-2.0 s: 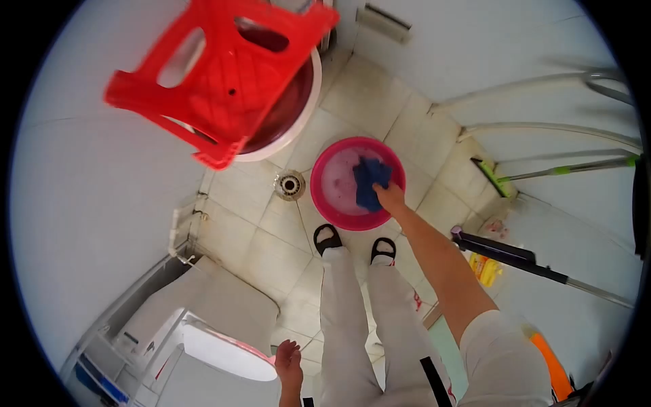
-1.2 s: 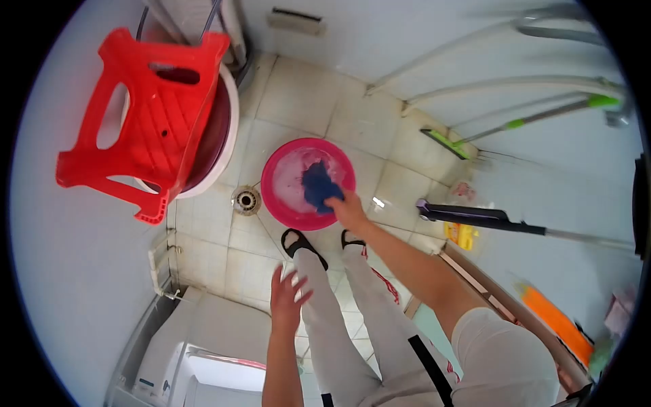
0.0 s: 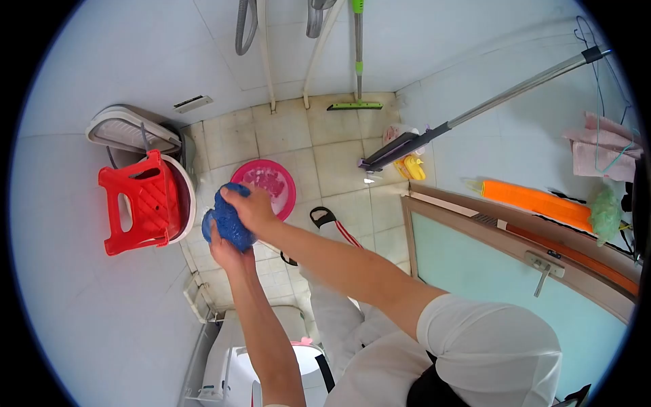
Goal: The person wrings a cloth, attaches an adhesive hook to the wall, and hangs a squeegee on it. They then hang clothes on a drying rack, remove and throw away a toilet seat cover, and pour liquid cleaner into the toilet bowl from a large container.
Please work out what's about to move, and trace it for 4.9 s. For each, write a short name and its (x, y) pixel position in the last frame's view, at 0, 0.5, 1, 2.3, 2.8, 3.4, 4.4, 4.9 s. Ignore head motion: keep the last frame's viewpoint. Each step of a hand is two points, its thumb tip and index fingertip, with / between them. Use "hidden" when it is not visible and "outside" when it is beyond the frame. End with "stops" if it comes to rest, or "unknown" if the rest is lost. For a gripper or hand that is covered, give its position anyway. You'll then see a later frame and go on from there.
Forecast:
blue cloth: (229, 219) (222, 225) (218, 228) (285, 153) (294, 136) (293, 169) (248, 194) (248, 194)
left hand: (210, 222)/(220, 209) (206, 223)/(216, 210) (214, 221)/(224, 210) (207, 248)/(202, 254) (226, 252)/(211, 249) (243, 220)/(244, 221) (290, 299)/(283, 297) (379, 229)/(373, 224)
right hand: (224, 196)/(229, 194) (222, 234)/(220, 225) (225, 212)/(225, 207) (219, 213)/(216, 211) (215, 213)/(213, 219) (294, 223)/(295, 219) (422, 208)/(427, 206) (409, 181)/(412, 180)

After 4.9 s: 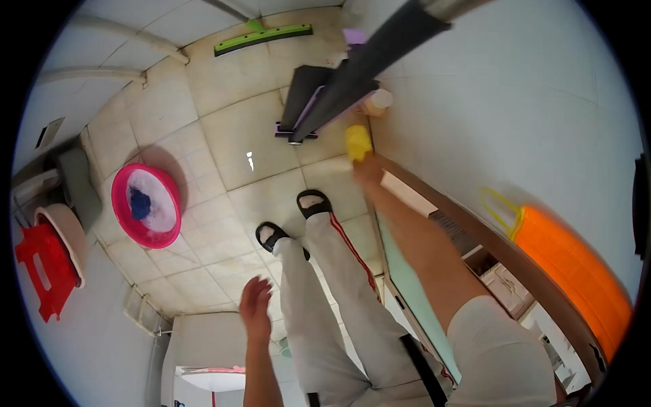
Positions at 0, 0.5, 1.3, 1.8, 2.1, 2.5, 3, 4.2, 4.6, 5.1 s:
yellow pump bottle: (358, 142) (255, 249) (231, 286) (232, 347) outside outside outside outside stops
white detergent bottle: hidden hidden (348, 66) (389, 302) hidden hidden hidden hidden hidden hidden
left hand: (264, 292)/(258, 277) (266, 277)/(263, 271) (233, 309)/(228, 306) (237, 395)/(222, 383) outside unknown
right hand: (355, 161)/(364, 158) (346, 158)/(351, 156) (344, 85)/(336, 81) (367, 321)/(368, 305) outside unknown

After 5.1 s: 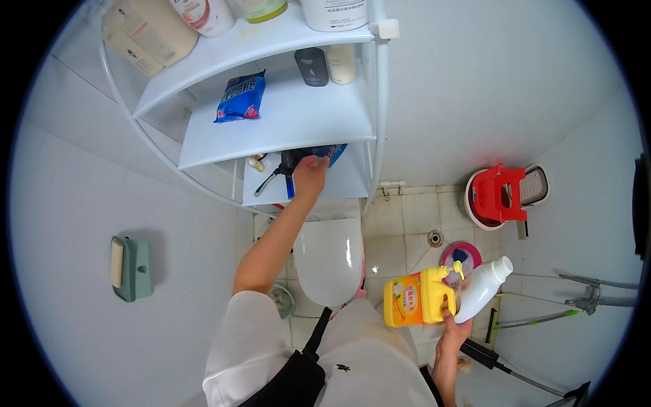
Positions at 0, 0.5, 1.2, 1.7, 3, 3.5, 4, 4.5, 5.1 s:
yellow pump bottle: (419, 298) (419, 299) (402, 301) (387, 304) (287, 257) (290, 212) (320, 159) (313, 151) (334, 169)
white detergent bottle: (481, 290) (482, 291) (466, 283) (448, 278) (348, 171) (352, 157) stops
large dark blue pouch: (332, 154) (319, 164) (180, 137) (189, 106) (184, 118) stops
left hand: (324, 160)/(318, 160) (312, 172)/(304, 165) (169, 147)/(166, 149) (183, 113)/(176, 115) (297, 279)/(281, 259) (295, 233)/(276, 203) (327, 166)/(315, 144) (330, 156)/(313, 138) (400, 302)/(405, 290)
right hand: (447, 312)/(462, 301) (446, 314)/(462, 300) (432, 314)/(447, 295) (412, 315)/(429, 295) (337, 189)/(343, 184) (338, 173)/(357, 163) (381, 269)/(385, 263) (408, 311)/(411, 309) (440, 386)/(434, 389)

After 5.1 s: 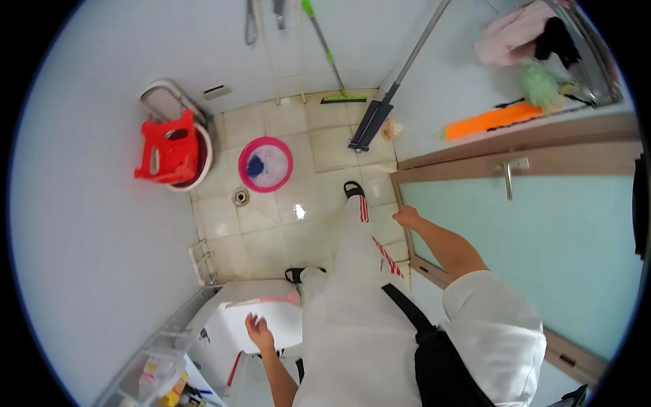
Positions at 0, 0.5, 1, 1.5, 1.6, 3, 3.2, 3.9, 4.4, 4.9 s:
beige bottle with white cap: (392, 130) (396, 152) (399, 172) (345, 176) (346, 176) (310, 137) (294, 145) (281, 332) (252, 405) (205, 405)
clear plastic bottle: hidden hidden hidden hidden hidden (387, 92) (401, 123) (371, 336) outside (266, 405)

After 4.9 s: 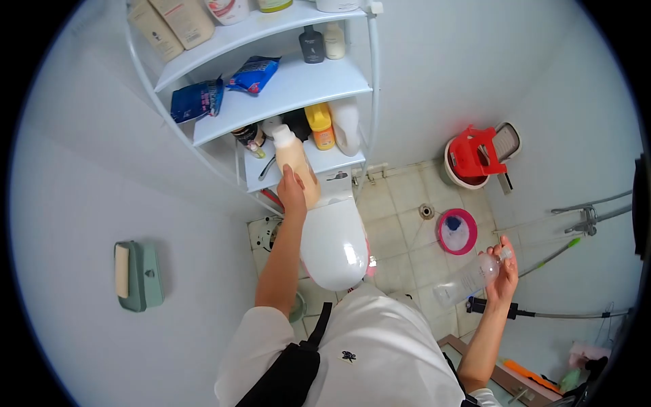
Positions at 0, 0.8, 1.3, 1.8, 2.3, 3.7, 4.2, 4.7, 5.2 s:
beige bottle with white cap: (296, 166) (302, 139) stops
clear plastic bottle: (468, 279) (433, 259) (317, 264) (272, 239) (276, 240) hidden hidden hidden hidden
left hand: (285, 167)/(299, 183) (275, 217)/(275, 213) (311, 381)/(314, 385) (318, 384)/(321, 385) (301, 375)/(304, 375) (296, 296)/(288, 286) (283, 323)/(284, 325) (290, 305)/(289, 306) (305, 313)/(303, 316)
right hand: (509, 261)/(503, 236) (449, 250)/(454, 239) (329, 260)/(334, 253) (278, 240)/(279, 233) (276, 247)/(280, 242) (449, 288)/(450, 290) (422, 273)/(422, 276) (439, 315)/(439, 317) (451, 295)/(450, 295)

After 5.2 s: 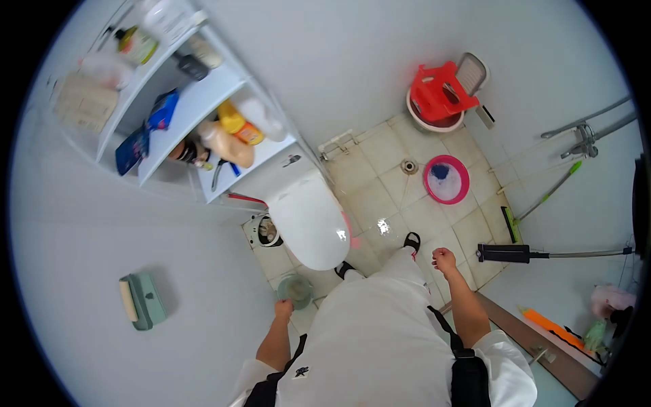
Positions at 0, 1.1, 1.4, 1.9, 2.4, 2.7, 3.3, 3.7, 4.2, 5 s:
packaged adhesive hook: hidden hidden hidden hidden hidden hidden hidden hidden (610, 284) (596, 292)
left hand: (290, 299)/(291, 302) (396, 181)/(393, 184) (427, 135)/(425, 138) (460, 154)/(458, 154) (501, 176)/(497, 175) (513, 182)/(509, 181) (548, 195)/(545, 194) (614, 248)/(614, 253) (628, 272)/(624, 285) (623, 272)/(619, 283)
right hand: (435, 254)/(434, 253) (503, 255)/(500, 261) (511, 241)/(509, 245) (535, 263)/(530, 266) unknown

